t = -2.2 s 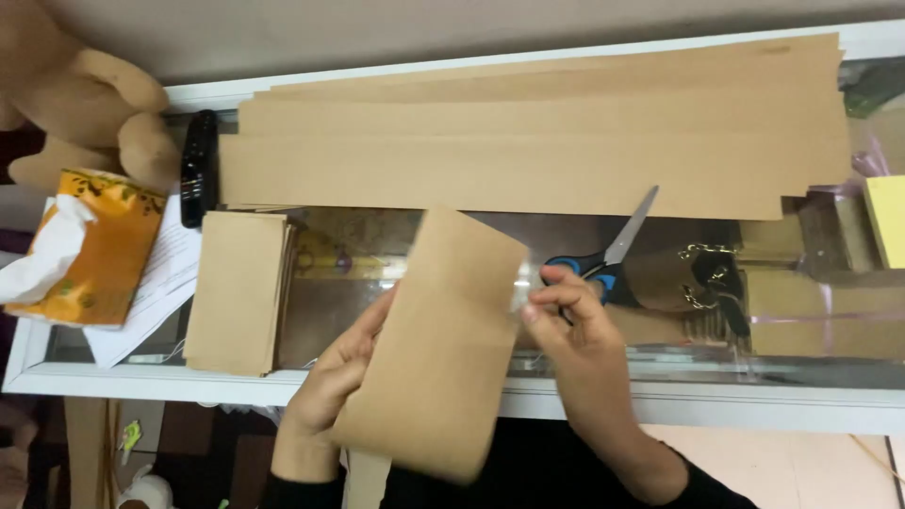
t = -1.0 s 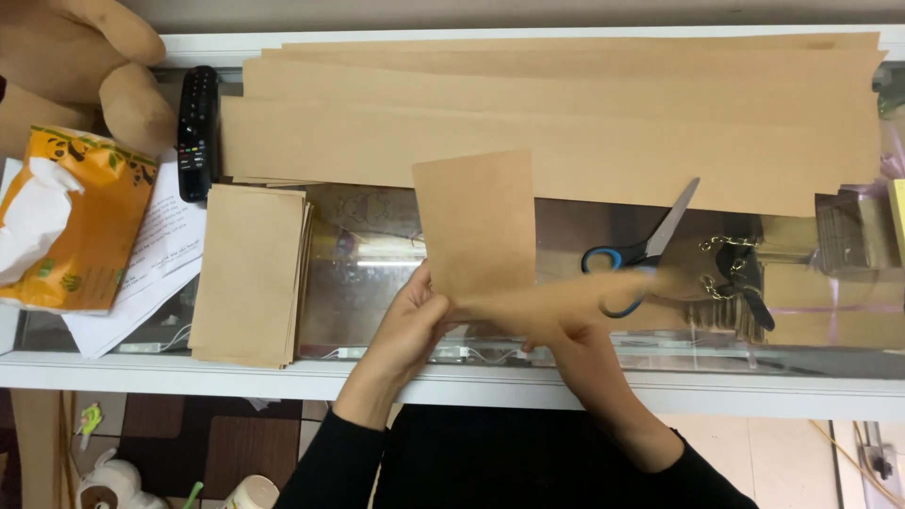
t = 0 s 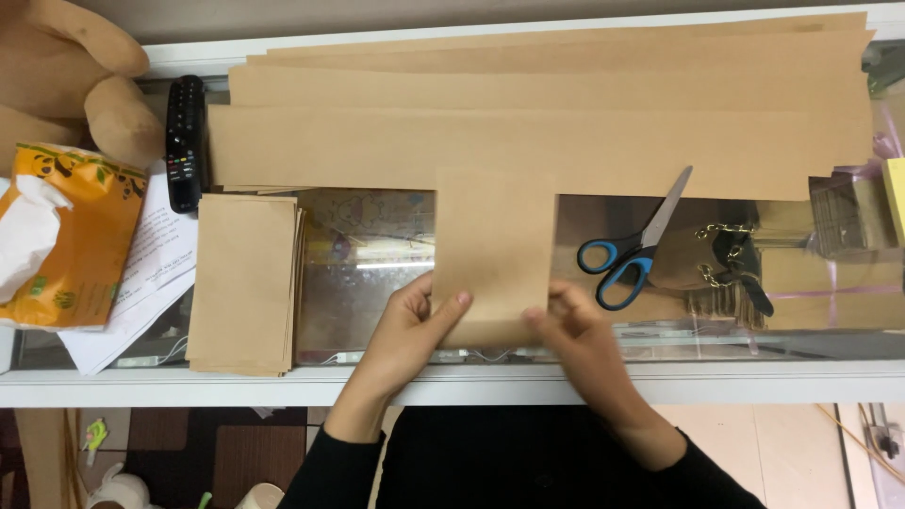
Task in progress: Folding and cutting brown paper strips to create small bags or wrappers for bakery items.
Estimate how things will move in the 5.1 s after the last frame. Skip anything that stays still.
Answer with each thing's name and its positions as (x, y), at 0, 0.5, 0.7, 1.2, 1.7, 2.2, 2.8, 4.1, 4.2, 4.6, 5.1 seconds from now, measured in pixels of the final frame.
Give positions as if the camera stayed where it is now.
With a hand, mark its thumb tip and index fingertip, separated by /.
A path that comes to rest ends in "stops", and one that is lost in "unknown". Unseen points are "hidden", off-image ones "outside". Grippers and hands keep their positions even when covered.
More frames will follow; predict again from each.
short brown paper strip: (493, 257) (526, 325) (527, 330) (528, 331) (518, 330) (518, 327) (494, 267) (504, 292) (513, 290) (531, 280) (532, 284)
left hand: (475, 290)/(481, 278) (491, 342)/(504, 332) (484, 341)/(500, 333) (485, 340)/(500, 336) (473, 335)/(492, 314) (475, 339)/(494, 312) (520, 294)/(525, 253) (478, 340)/(456, 262) (480, 344)/(453, 263) (477, 355)/(453, 264) (478, 352)/(439, 250)
right hand: (531, 307)/(527, 293) (565, 265)/(567, 242) (569, 263)/(570, 252) (572, 263)/(575, 260) (564, 271)/(571, 265) (565, 267)/(571, 264) (563, 247)/(569, 254) (506, 295)/(510, 272) (521, 291)/(526, 277) (468, 323)/(468, 319) (451, 274)/(450, 267)

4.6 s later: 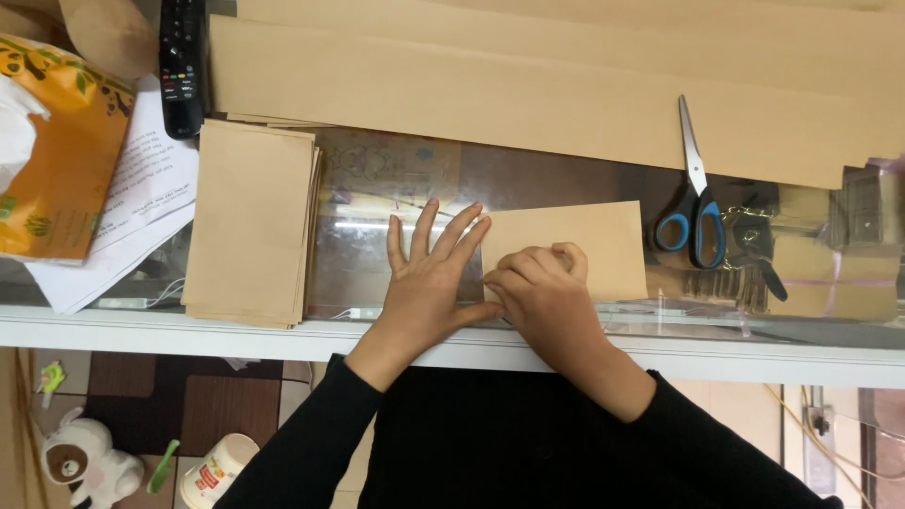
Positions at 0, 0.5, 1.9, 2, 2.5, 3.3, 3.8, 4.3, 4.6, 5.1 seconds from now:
short brown paper strip: (566, 247) (569, 251) (559, 256) (557, 256) (516, 261) (493, 234) (447, 201) (461, 171) (437, 153) (452, 179)
black and blue scissors: (697, 198) (697, 198) (697, 198) (697, 198) (697, 198) (697, 198) (689, 193) (726, 248) (554, 333) (535, 294)
left hand: (502, 320)/(485, 223) (503, 318)/(473, 207) (509, 322)/(490, 240) (505, 316)/(487, 242) (514, 326)/(485, 227) (502, 263)/(477, 270) (498, 203)/(438, 216) (486, 193)/(465, 176) (485, 171)/(455, 150) (503, 196)/(491, 187)
right hand: (492, 287)/(492, 283) (481, 234)/(479, 227) (589, 301)/(646, 264) (582, 303)/(638, 267) (542, 313)/(569, 278) (645, 217)/(651, 219) (668, 242)/(699, 210) (666, 300)/(689, 245) (575, 378)/(534, 341) (553, 332)/(515, 297)

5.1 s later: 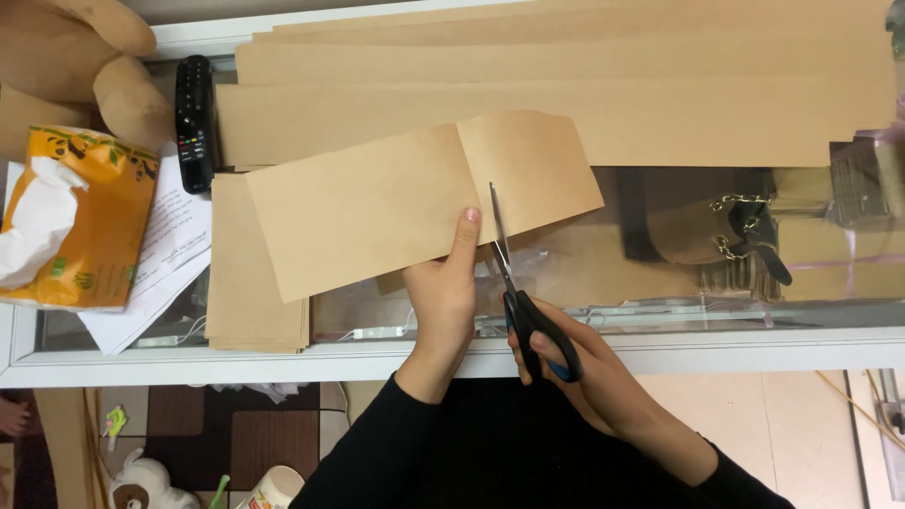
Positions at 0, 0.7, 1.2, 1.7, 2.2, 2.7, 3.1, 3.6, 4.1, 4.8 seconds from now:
short brown paper strip: (424, 201) (435, 202) (436, 201) (430, 200) (433, 200) (457, 204) (463, 204) (452, 204) stops
black and blue scissors: (516, 300) (518, 298) (518, 296) (514, 298) (515, 298) (516, 263) stops
left hand: (470, 211)/(465, 204) (482, 217)/(478, 203) (480, 216)/(470, 202) (463, 211)/(450, 193) (461, 210)/(468, 208) (480, 219)/(494, 228) (480, 218)/(494, 230) (480, 219)/(477, 206) (479, 219)/(472, 200) (480, 217)/(481, 206)
right hand: (532, 333)/(501, 305) (531, 331)/(504, 314) (523, 338)/(501, 306) (520, 344)/(499, 302) (529, 337)/(502, 304) (525, 297)/(509, 304) (521, 296)/(512, 309) (528, 290)/(503, 300) (516, 299)/(501, 298) (516, 302)/(504, 302)

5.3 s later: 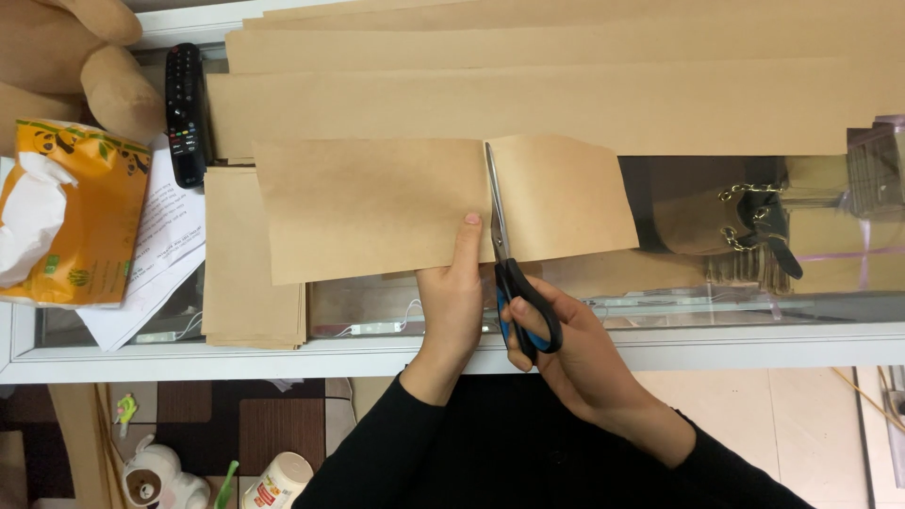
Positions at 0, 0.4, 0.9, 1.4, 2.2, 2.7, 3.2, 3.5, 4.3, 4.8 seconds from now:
short brown paper strip: (441, 205) (432, 208) (381, 214) (394, 230) (566, 205) (547, 210) (555, 227) (556, 231) (256, 267) (256, 267)
black and blue scissors: (506, 263) (511, 260) (508, 270) (663, 243) (875, 249) stops
long brown paper strip: (523, 109) (523, 109) (523, 109) (523, 109) (523, 109) (523, 109) (523, 109) (523, 109) (523, 109) (491, 103)
left hand: (470, 215)/(469, 199) (473, 220)/(480, 211) (462, 224)/(473, 221) (440, 249)/(443, 236) (672, 300)/(684, 271) (520, 259)/(491, 214) (468, 245)/(468, 205) (453, 256)/(469, 232) (215, 354)/(177, 349) (348, 283)/(351, 252)
right hand: (515, 302)/(496, 291) (520, 298)/(509, 306) (515, 301)/(513, 320) (657, 295)/(667, 255) (669, 219)/(685, 194) (598, 207)/(625, 170) (638, 226)/(627, 218) (622, 237)/(627, 201) (533, 187)/(536, 139) (497, 163)/(496, 148)

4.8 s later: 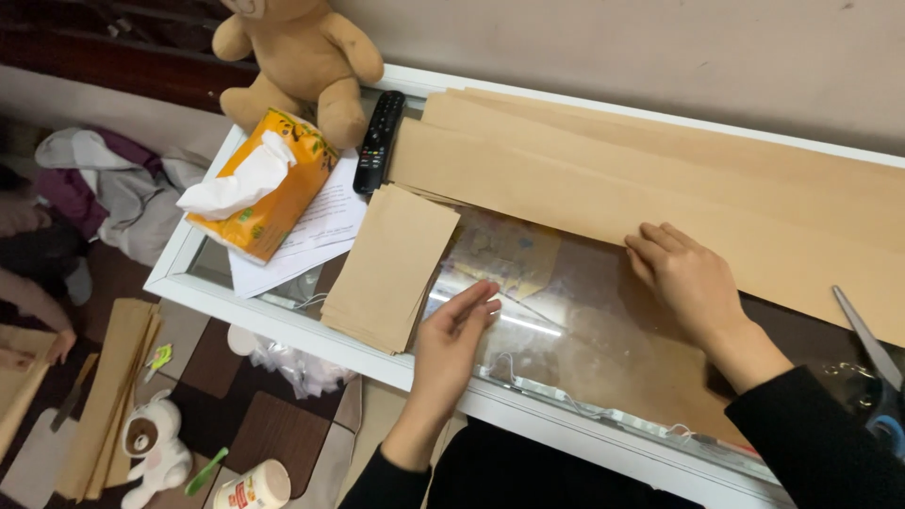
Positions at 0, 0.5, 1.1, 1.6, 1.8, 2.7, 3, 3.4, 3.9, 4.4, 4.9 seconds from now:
long brown paper strip: (629, 205) (644, 209) (545, 217) (487, 259) (537, 268) (566, 304) (569, 303) stops
left hand: (484, 307)/(490, 283) (527, 185)/(496, 190) (473, 188)/(455, 181) (352, 214)/(331, 197) (505, 300)/(530, 270) (614, 373)/(648, 332) (626, 368)/(657, 328) (631, 366)/(664, 327) stops
right hand: (632, 256)/(632, 243) (659, 249)/(664, 240) (705, 306)/(747, 270) (845, 336)/(900, 316) (806, 362)/(805, 323) (762, 420)/(771, 383) (764, 422)/(775, 384) (779, 419)/(846, 386) (780, 424)/(848, 389) (786, 424)/(859, 392) (783, 424)/(858, 392)

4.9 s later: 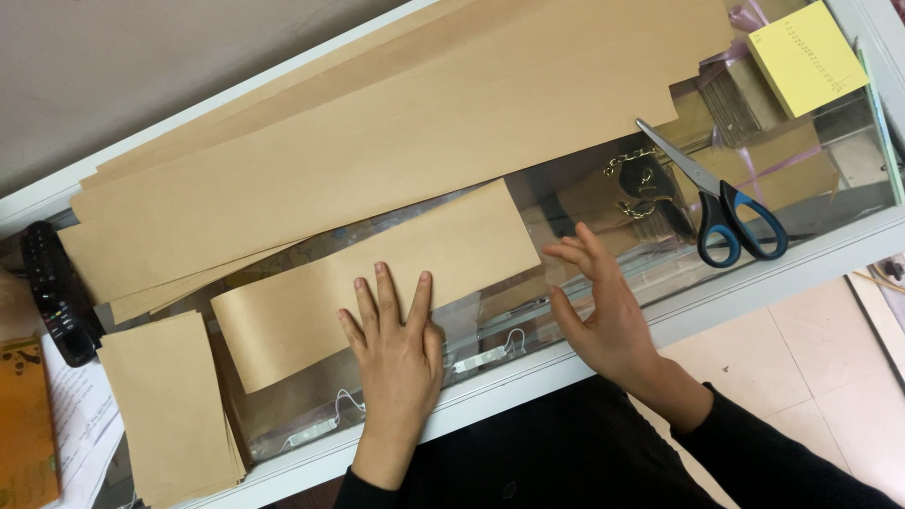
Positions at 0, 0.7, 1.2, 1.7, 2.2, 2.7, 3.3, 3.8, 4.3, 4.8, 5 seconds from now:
long brown paper strip: (376, 280) (378, 277) (378, 276) (378, 275) (375, 277) (373, 284) (409, 308) (434, 286) (450, 283) (450, 288) (442, 294)
left hand: (425, 326)/(426, 273) (424, 324)/(428, 271) (425, 323)/(428, 271) (425, 322)/(428, 269) (418, 320)/(420, 269) (244, 316)/(185, 310) (295, 334)/(244, 313) (402, 316)/(396, 275) (363, 319)/(325, 279) (329, 355)/(309, 311) (327, 369)/(295, 326)
right hand: (552, 290)/(579, 225) (557, 278)/(576, 206) (552, 271)/(569, 206) (535, 280)/(550, 219) (499, 282)/(494, 229) (502, 277)/(493, 232) (546, 308)/(542, 266) (570, 297)/(566, 257) (575, 295)/(571, 255) (585, 284)/(572, 243) (591, 276)/(575, 238)

